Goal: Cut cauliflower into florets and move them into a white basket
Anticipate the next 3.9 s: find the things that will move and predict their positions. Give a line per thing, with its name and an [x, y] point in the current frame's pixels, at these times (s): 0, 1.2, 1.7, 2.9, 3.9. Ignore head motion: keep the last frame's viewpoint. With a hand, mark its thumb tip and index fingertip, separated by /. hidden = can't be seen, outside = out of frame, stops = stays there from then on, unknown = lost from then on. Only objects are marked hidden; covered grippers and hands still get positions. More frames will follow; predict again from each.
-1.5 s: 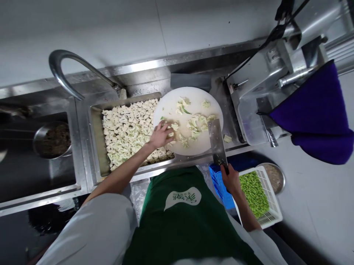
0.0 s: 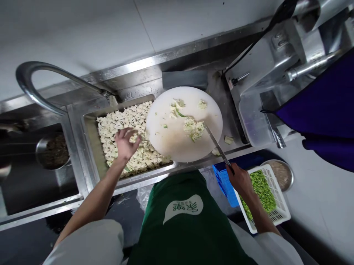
steel cleaver with black handle: [216, 144] [223, 125] [218, 120] [223, 136] [216, 113]
bunch of cauliflower pieces: [194, 128] [194, 128] [194, 128] [198, 126] [154, 155]
left hand: [143, 135]/[143, 132] [131, 132]/[127, 132] [171, 110]/[173, 106] [208, 143]/[206, 125] [149, 148]/[152, 143]
right hand: [227, 166]/[228, 170] [230, 137]/[233, 140] [229, 140]/[231, 142] [228, 152]/[231, 157] [218, 125]/[226, 131]

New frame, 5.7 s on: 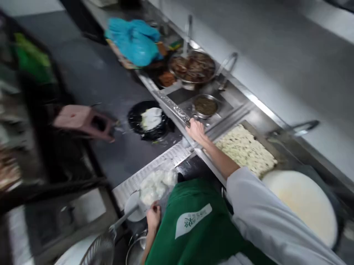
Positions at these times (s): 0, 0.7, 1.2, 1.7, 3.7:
steel cleaver with black handle: [173, 108] [299, 204] [300, 196] stops
pile of cauliflower florets: [245, 150] [236, 155] [235, 157] [230, 161] [231, 156]
right hand: [188, 127]/[189, 124] [293, 216]/[297, 222] [245, 142]/[247, 141] [235, 155]/[233, 156] [249, 155]/[249, 156]

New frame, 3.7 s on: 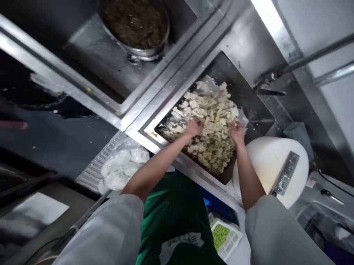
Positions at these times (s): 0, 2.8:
left hand: [204, 123]/[201, 123] [117, 178]/[115, 176]
right hand: [232, 123]/[232, 123] [132, 165]/[134, 166]

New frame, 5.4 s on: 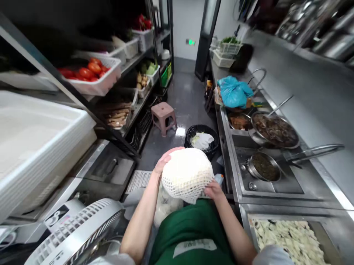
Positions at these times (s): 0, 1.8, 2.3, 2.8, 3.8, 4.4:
whole cauliflower head: [187, 173] [228, 121] [226, 127] [250, 146] outside outside
white foam net wrapper: [188, 178] [214, 115] [196, 128] [195, 139] stops
left hand: [172, 154]/[182, 149] [225, 92]/[225, 93] [210, 117]/[207, 115] unknown

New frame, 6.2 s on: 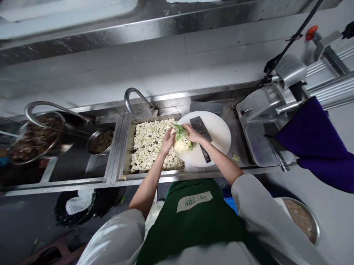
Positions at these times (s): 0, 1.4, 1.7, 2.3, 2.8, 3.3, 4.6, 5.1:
steel cleaver with black handle: [201, 132] [214, 126] [218, 132] [194, 133] [188, 130] [202, 127] [208, 123] [217, 127]
whole cauliflower head: [182, 140] [194, 151] [196, 151] [192, 151] [189, 146] [202, 140] [202, 136] [202, 136]
leafy cauliflower stem base: hidden hidden hidden hidden hidden [195, 140] [184, 149] [131, 207]
right hand: [185, 138]/[179, 127] [218, 149]/[219, 143] [219, 144]/[220, 150] [197, 151]/[198, 155] [194, 150]/[193, 153] [203, 153]/[203, 155] [214, 142]/[217, 148] unknown

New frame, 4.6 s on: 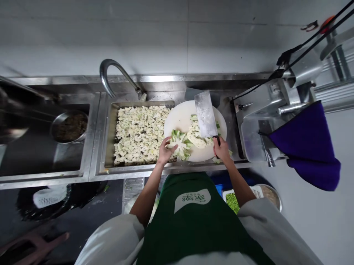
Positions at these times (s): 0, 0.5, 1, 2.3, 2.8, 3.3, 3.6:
steel cleaver with black handle: [206, 116] [216, 124] [236, 139] [247, 147] [248, 152] [247, 161] [249, 169]
leafy cauliflower stem base: [180, 145] [118, 202] hidden [109, 192] hidden hidden hidden
green cauliflower leaf scraps: hidden hidden hidden [220, 124] [220, 124] [224, 125] [226, 133]
left hand: [178, 145]/[172, 139] [116, 208]/[113, 212] outside unknown

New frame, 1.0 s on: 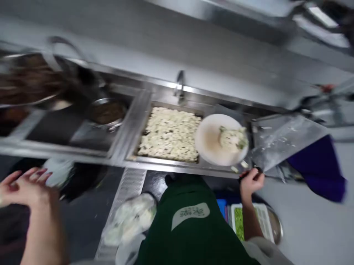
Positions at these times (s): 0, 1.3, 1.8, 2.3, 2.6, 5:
steel cleaver with black handle: [285, 144] [267, 161] [266, 166] [265, 175] [267, 182] [292, 164]
green cauliflower leaf scraps: hidden [244, 138] [244, 138] [247, 140] [249, 146] hidden
right hand: [262, 168]/[258, 172] [261, 172]/[255, 177] [260, 177]/[256, 183] [261, 186]/[257, 191] [262, 192]/[258, 198] [267, 170]/[267, 173]

